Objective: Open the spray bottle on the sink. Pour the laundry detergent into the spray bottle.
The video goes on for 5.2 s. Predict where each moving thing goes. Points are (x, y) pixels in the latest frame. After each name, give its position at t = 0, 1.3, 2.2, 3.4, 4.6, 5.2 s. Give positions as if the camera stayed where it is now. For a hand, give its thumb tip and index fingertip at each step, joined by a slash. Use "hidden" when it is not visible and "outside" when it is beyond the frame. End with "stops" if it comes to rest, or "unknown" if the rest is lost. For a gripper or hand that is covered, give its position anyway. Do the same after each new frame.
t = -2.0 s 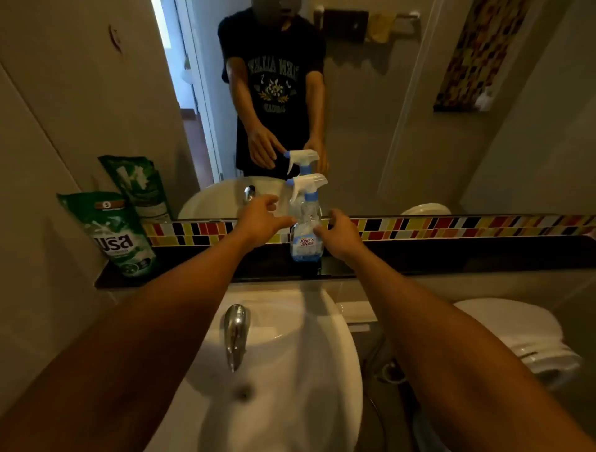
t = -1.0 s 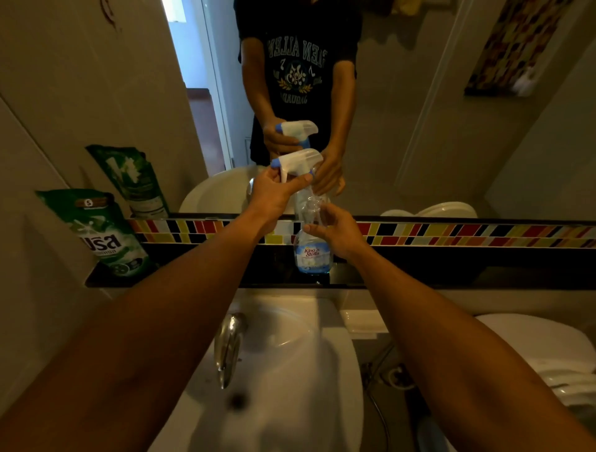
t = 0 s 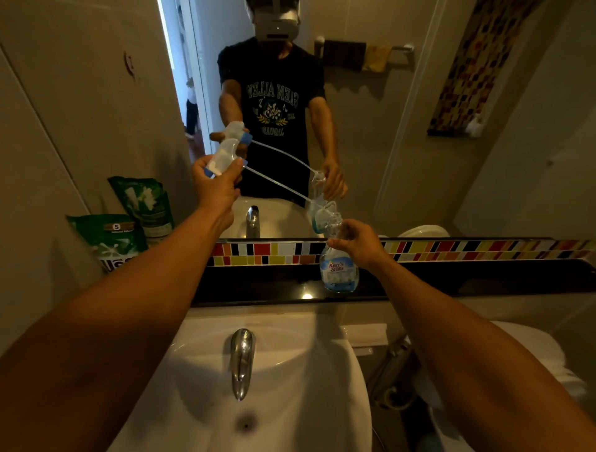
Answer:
clear spray bottle with blue label: (338, 260) (316, 256) (281, 258) (285, 254) stops
white and blue trigger spray cap: (224, 158) (219, 246) (234, 277) hidden (238, 280) (238, 280)
green laundry detergent pouch: (112, 246) (112, 246) (112, 246) (112, 246) (122, 253) (153, 244)
left hand: (243, 162)/(218, 156) (214, 251)/(216, 246) (225, 283)/(224, 280) (150, 281)/(132, 268) (96, 263)/(94, 253) (129, 249)/(124, 229)
right hand: (328, 242)/(333, 232) (314, 237)/(320, 229) (281, 245)/(282, 231) (222, 275)/(227, 254) (154, 260)/(148, 262) (185, 254)/(181, 257)

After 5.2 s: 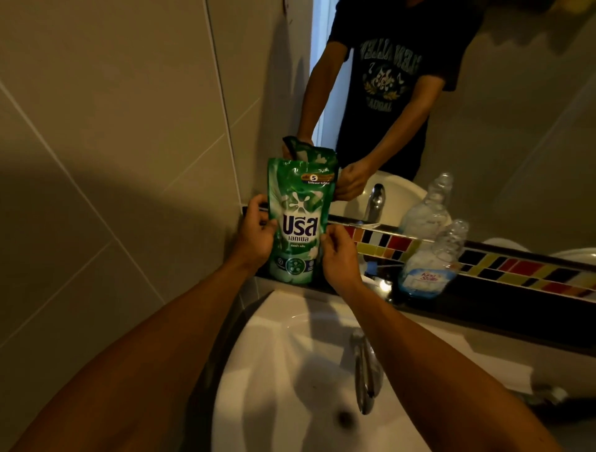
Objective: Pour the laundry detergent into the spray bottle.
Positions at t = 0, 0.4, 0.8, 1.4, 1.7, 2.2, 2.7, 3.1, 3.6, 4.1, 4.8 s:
green laundry detergent pouch: (299, 221) (359, 217) (405, 226) (429, 252) (426, 254) (415, 256) (413, 254) (412, 252) (412, 249) (414, 247) (411, 243)
left hand: (274, 220)/(274, 198) (334, 211)/(334, 180) (376, 216)/(381, 185) (394, 235)/(410, 198) (392, 238)/(415, 197) (384, 236)/(403, 196) (392, 228)/(409, 192) (392, 227)/(410, 192) (396, 221)/(417, 188) (399, 217)/(422, 187) (396, 212)/(417, 182)
right hand: (326, 236)/(322, 239) (388, 230)/(385, 212) (417, 242)/(441, 206) (427, 279)/(466, 232) (429, 275)/(463, 237) (428, 270)/(448, 240) (427, 267)/(441, 240) (427, 266)/(437, 242) (425, 265)/(432, 241) (430, 262)/(434, 240) (430, 260)/(435, 236)

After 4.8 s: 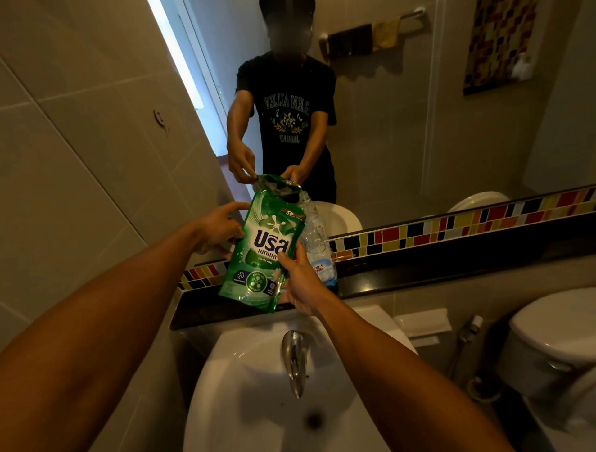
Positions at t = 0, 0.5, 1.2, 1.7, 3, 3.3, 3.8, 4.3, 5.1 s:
left hand: (240, 234)/(252, 209) (240, 234)/(253, 209) (238, 232)/(252, 207) (237, 230)/(251, 206) (236, 229)/(250, 204) (236, 228)/(251, 203) (236, 227)/(251, 202) (236, 228)/(250, 203) (243, 246)/(250, 218)

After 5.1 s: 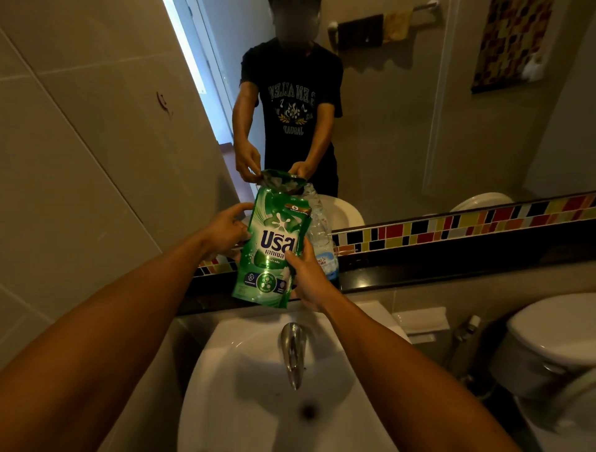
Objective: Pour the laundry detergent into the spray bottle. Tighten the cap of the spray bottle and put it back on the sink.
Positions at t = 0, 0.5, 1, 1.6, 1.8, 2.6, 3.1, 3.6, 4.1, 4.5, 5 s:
clear spray bottle with blue label: (324, 250) (324, 250) (324, 250) (324, 250) (324, 250) (324, 250) (324, 250) (324, 250) (317, 252) (318, 252) (329, 261)
white and blue trigger spray cap: hidden hidden hidden (277, 276) (277, 276) (277, 276) (277, 276) (277, 276) (278, 275) (273, 271) (235, 241)
green laundry detergent pouch: (274, 247) (277, 252) (234, 253) (168, 264) (166, 260) stops
left hand: (247, 236)/(255, 208) (255, 252)/(251, 222) (221, 260)/(213, 241) (153, 285)/(149, 262) (153, 283)/(148, 263) (202, 300)/(189, 294) (262, 297)/(246, 278) (281, 282)/(270, 274) (284, 279)/(273, 274) (276, 277)/(271, 276) (240, 245)/(228, 240)
right hand: (283, 253)/(290, 235) (287, 257)/(298, 233) (255, 257)/(257, 232) (197, 271)/(195, 244) (195, 266)/(193, 241) (219, 275)/(230, 258) (303, 287)/(315, 270) (317, 260)/(334, 235) (307, 244)/(317, 228) (309, 244)/(315, 228) (313, 246)/(320, 231)

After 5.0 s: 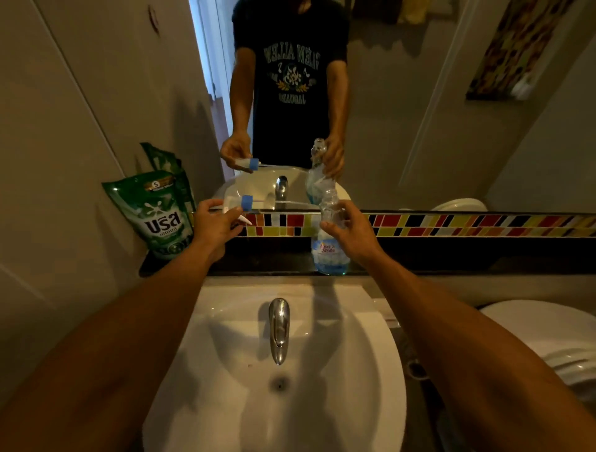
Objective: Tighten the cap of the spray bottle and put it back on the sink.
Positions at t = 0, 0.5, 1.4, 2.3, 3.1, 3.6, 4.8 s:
clear spray bottle with blue label: (331, 240) (345, 249) (327, 246) (314, 247) (313, 245) stops
white and blue trigger spray cap: (235, 204) (195, 143) (260, 139) (286, 162) (282, 157) stops
left hand: (240, 209)/(225, 201) (204, 149)/(181, 137) (261, 155)/(254, 130) (291, 178)/(282, 148) (298, 175)/(277, 145) (300, 174)/(281, 142) (295, 172)/(275, 140)
right hand: (322, 223)/(330, 208) (331, 228)/(338, 211) (311, 224)/(316, 198) (297, 215)/(300, 195) (292, 211)/(297, 192) (296, 210)/(298, 187) (291, 208)/(297, 184)

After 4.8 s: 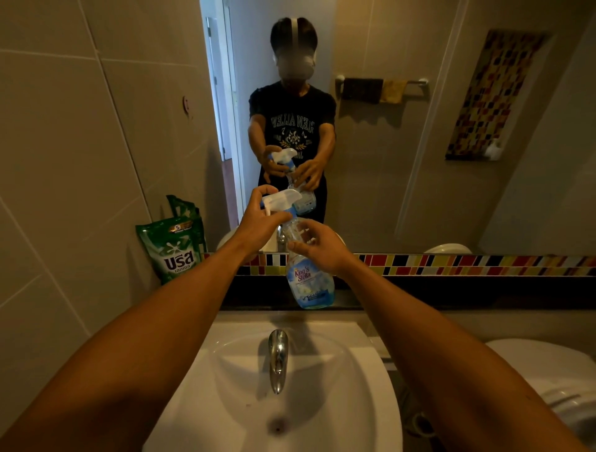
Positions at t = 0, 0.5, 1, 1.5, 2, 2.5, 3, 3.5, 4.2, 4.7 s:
clear spray bottle with blue label: (308, 272) (310, 271) (311, 271) (308, 273) (308, 273) (305, 274) (308, 274) (317, 271) (325, 265) (325, 264)
white and blue trigger spray cap: (283, 201) (286, 201) (285, 201) (282, 203) (282, 204) (290, 208) (309, 222) (319, 231) (326, 226) (327, 225)
left hand: (292, 214)/(277, 191) (295, 213)/(280, 190) (295, 213)/(280, 191) (294, 216)/(280, 193) (295, 215)/(281, 193) (300, 221)/(288, 196) (286, 243)/(285, 239) (308, 283)/(310, 271) (320, 279)/(315, 263) (315, 278)/(304, 262)
right hand: (289, 243)/(294, 225) (290, 243)/(295, 227) (290, 244)/(294, 226) (289, 245)/(292, 231) (289, 245)/(291, 230) (295, 250)/(296, 237) (304, 257)/(304, 241) (316, 259)/(316, 242) (325, 253)/(326, 238) (332, 254)/(340, 241)

